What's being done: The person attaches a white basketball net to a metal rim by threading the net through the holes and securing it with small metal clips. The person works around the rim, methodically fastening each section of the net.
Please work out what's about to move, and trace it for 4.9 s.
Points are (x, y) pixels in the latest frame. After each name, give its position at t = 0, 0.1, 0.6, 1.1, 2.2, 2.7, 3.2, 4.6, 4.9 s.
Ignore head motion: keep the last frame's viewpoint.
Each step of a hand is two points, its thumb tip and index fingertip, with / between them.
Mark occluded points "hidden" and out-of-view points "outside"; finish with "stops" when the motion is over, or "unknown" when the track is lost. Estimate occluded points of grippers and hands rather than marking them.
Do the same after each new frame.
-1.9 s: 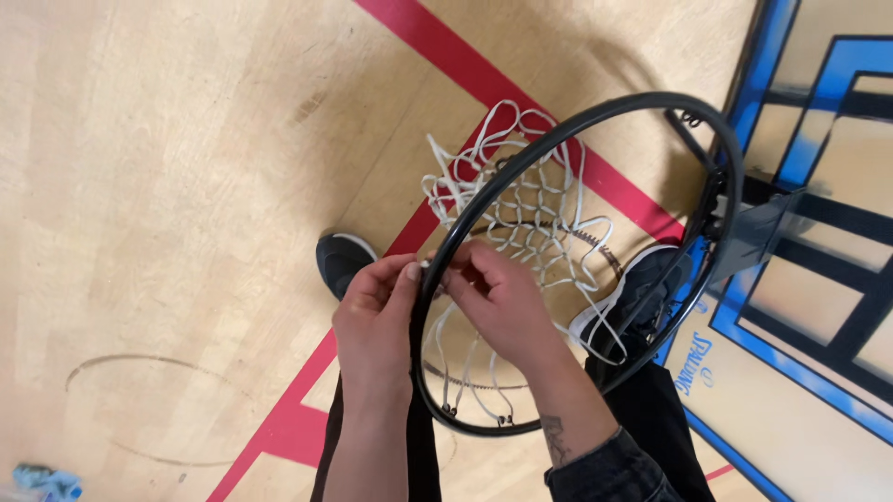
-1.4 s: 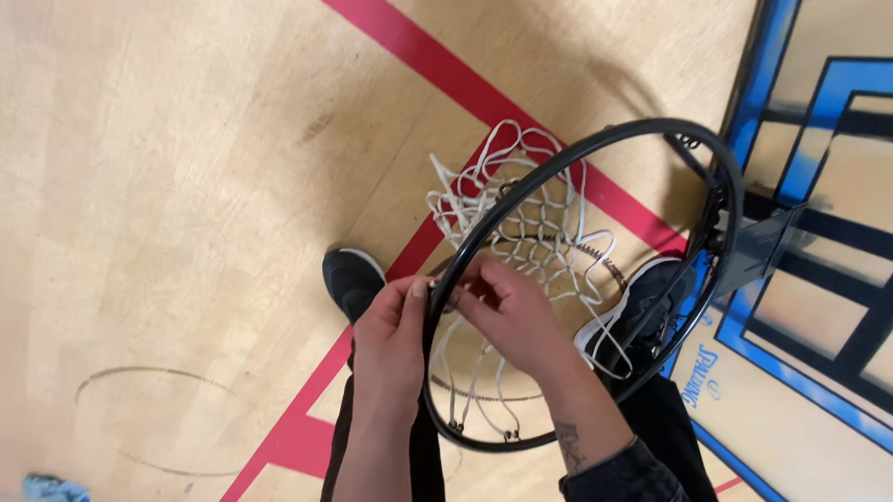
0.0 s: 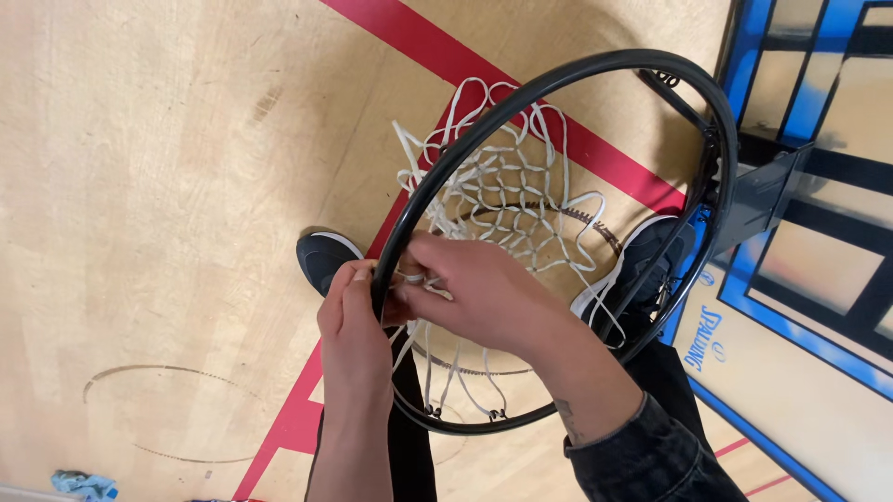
white basketball net: (497, 212) (496, 213) (498, 211) (491, 234) (478, 249) (488, 240) (470, 236) (482, 221) (487, 210)
black basketball rim with blue-edged backboard: (746, 195) (747, 195) (747, 207) (732, 231) (691, 234) (701, 237) (694, 237) (706, 210) (708, 206)
left hand: (363, 276)/(388, 269) (365, 277)/(388, 271) (354, 282)/(373, 252) (400, 288)/(373, 255) (386, 292)/(364, 251) (388, 292)/(373, 254) (388, 289)/(366, 250) (388, 276)/(368, 242) (388, 276)/(374, 242)
right hand: (394, 293)/(416, 279) (388, 295)/(422, 283) (415, 257)/(434, 259) (478, 236)/(457, 186) (448, 195)/(457, 193) (503, 192)/(504, 190) (493, 195)/(494, 181) (419, 256)/(410, 238) (438, 205)/(432, 216)

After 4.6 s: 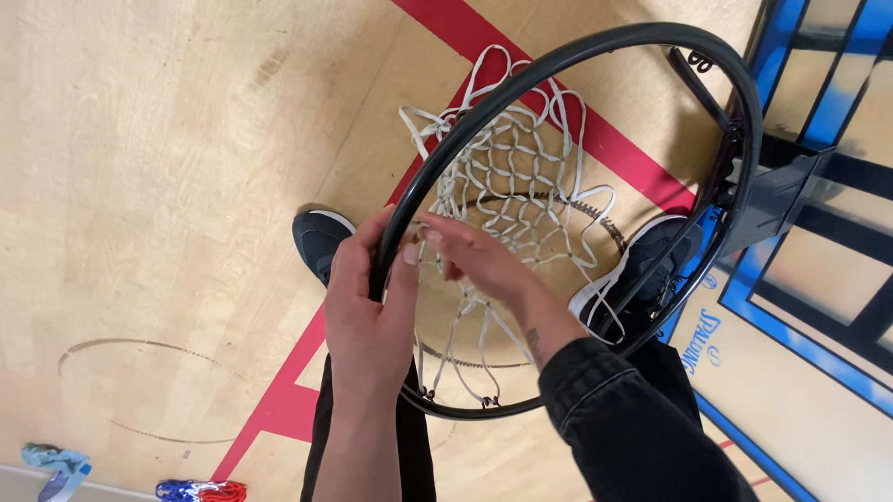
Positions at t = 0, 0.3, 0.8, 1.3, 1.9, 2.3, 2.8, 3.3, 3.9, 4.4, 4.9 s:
white basketball net: (502, 202) (504, 193) (500, 197) (500, 201) (502, 219) (501, 218) (499, 216) (495, 214) (489, 212) (483, 208) (542, 243)
black basketball rim with blue-edged backboard: (772, 192) (774, 188) (770, 177) (769, 182) (772, 203) (786, 205) (779, 217) (792, 227) (802, 249) (825, 251) (856, 248)
left hand: (411, 248)/(391, 211) (411, 248)/(396, 211) (410, 241)/(396, 204) (408, 245)/(394, 208) (413, 256)/(405, 221) (414, 261)/(402, 223) (414, 269)/(406, 228) (416, 277)/(408, 239) (403, 282)/(363, 243) (410, 281)/(379, 245) (411, 274)/(379, 234)
right hand: (435, 234)/(424, 216) (455, 184)/(445, 196) (470, 222)/(454, 244) (471, 222)/(467, 229) (468, 304)/(468, 297) (477, 283)/(482, 296) (510, 305)/(519, 293) (510, 275)/(516, 275) (571, 286)/(579, 253) (575, 262)/(578, 240) (666, 236)/(682, 215)

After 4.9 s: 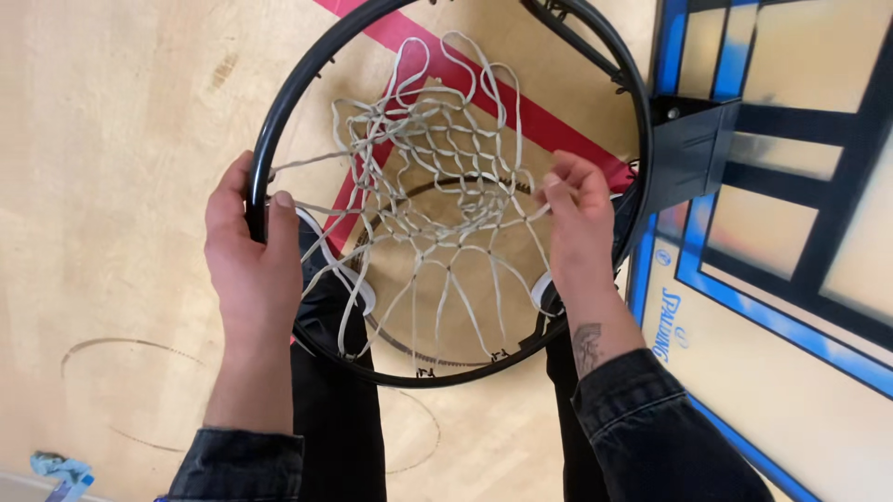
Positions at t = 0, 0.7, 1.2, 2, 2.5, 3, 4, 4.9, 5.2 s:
white basketball net: (435, 192) (443, 195) (448, 195) (449, 185) (458, 185) (447, 189) (458, 191) stops
black basketball rim with blue-edged backboard: (681, 153) (697, 168) (715, 163) (674, 162) (678, 162) (655, 164) (670, 159) (665, 165) (662, 161)
left hand: (275, 196)/(242, 159) (282, 212)/(237, 178) (269, 196)/(230, 169) (593, 270)/(594, 245) (599, 268)/(600, 257) (582, 263)/(585, 255) (596, 256)/(597, 248) (597, 264)/(603, 255) (590, 263)/(599, 258)
right hand: (547, 178)/(561, 158) (614, 259)/(627, 234) (618, 255)/(618, 253) (606, 248)/(614, 248) (625, 274)/(631, 261) (575, 292)/(584, 268) (588, 288)/(596, 261) (607, 262)/(600, 251) (604, 260)/(599, 250)

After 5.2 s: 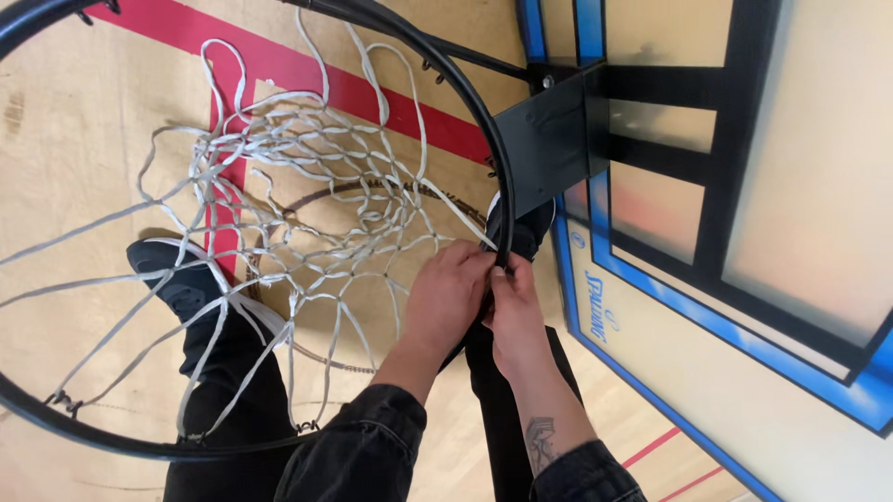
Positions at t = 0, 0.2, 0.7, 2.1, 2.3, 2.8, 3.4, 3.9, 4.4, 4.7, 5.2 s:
left hand: (482, 271)/(492, 262) (489, 266)/(493, 255) (496, 261)/(514, 246) (491, 261)/(500, 257) (501, 260)/(506, 255) (488, 258)/(489, 253) (486, 258)/(490, 255) (495, 248)/(490, 242) (489, 236)/(487, 228) (483, 225)/(477, 224) (452, 232)/(463, 217)

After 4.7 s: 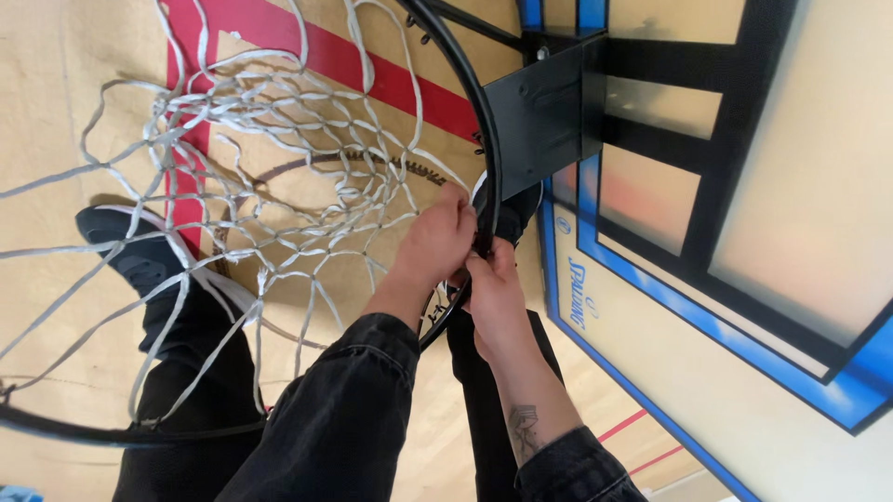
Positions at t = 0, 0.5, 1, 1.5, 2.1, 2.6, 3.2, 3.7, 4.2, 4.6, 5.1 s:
white basketball net: (276, 181) (278, 180) (283, 178) (281, 179) (287, 179) (291, 181) (295, 186) (293, 183) (293, 191) (289, 191) (287, 187)
left hand: (471, 209)/(464, 207) (437, 215)/(449, 199) (394, 222)/(391, 217) (370, 199)/(372, 183) (383, 202)/(390, 202) (366, 230)/(353, 230) (344, 254)/(326, 267) (317, 226)/(289, 204) (255, 209)/(237, 206) (213, 159)/(202, 156) (227, 138)/(212, 134)

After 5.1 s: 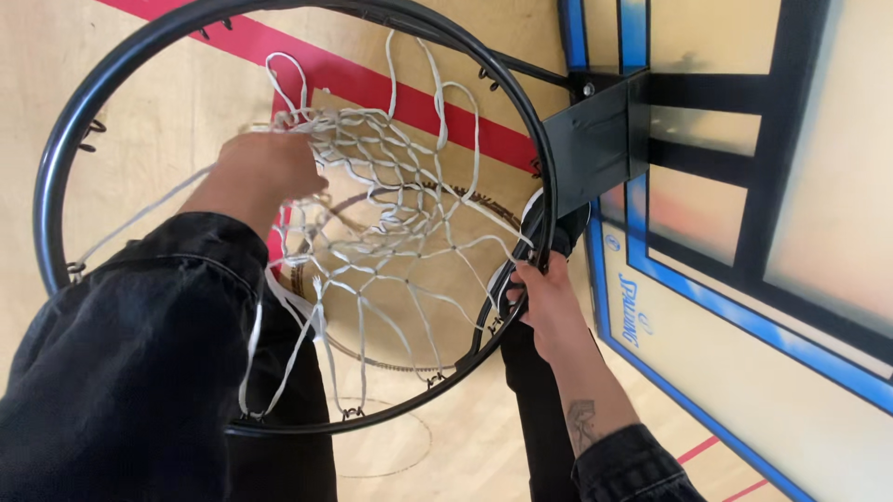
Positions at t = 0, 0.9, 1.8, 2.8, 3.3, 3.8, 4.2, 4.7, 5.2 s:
black basketball rim with blue-edged backboard: (590, 142) (593, 150) (494, 194) (577, 265) (601, 231) (555, 182) (529, 130) (559, 130) (605, 131)
left hand: (313, 171)/(298, 170) (104, 141)/(100, 103) outside (3, 413)/(33, 342) (13, 407)/(37, 340) (106, 343)/(133, 279) (22, 325)/(82, 307) outside unknown
right hand: (523, 266)/(530, 259) (509, 272)/(548, 259) (81, 359)/(114, 297) outside/(51, 379) (114, 456)/(162, 388) (41, 337)/(138, 282) (32, 246)/(121, 219) (8, 247)/(107, 223) (32, 226)/(118, 227)

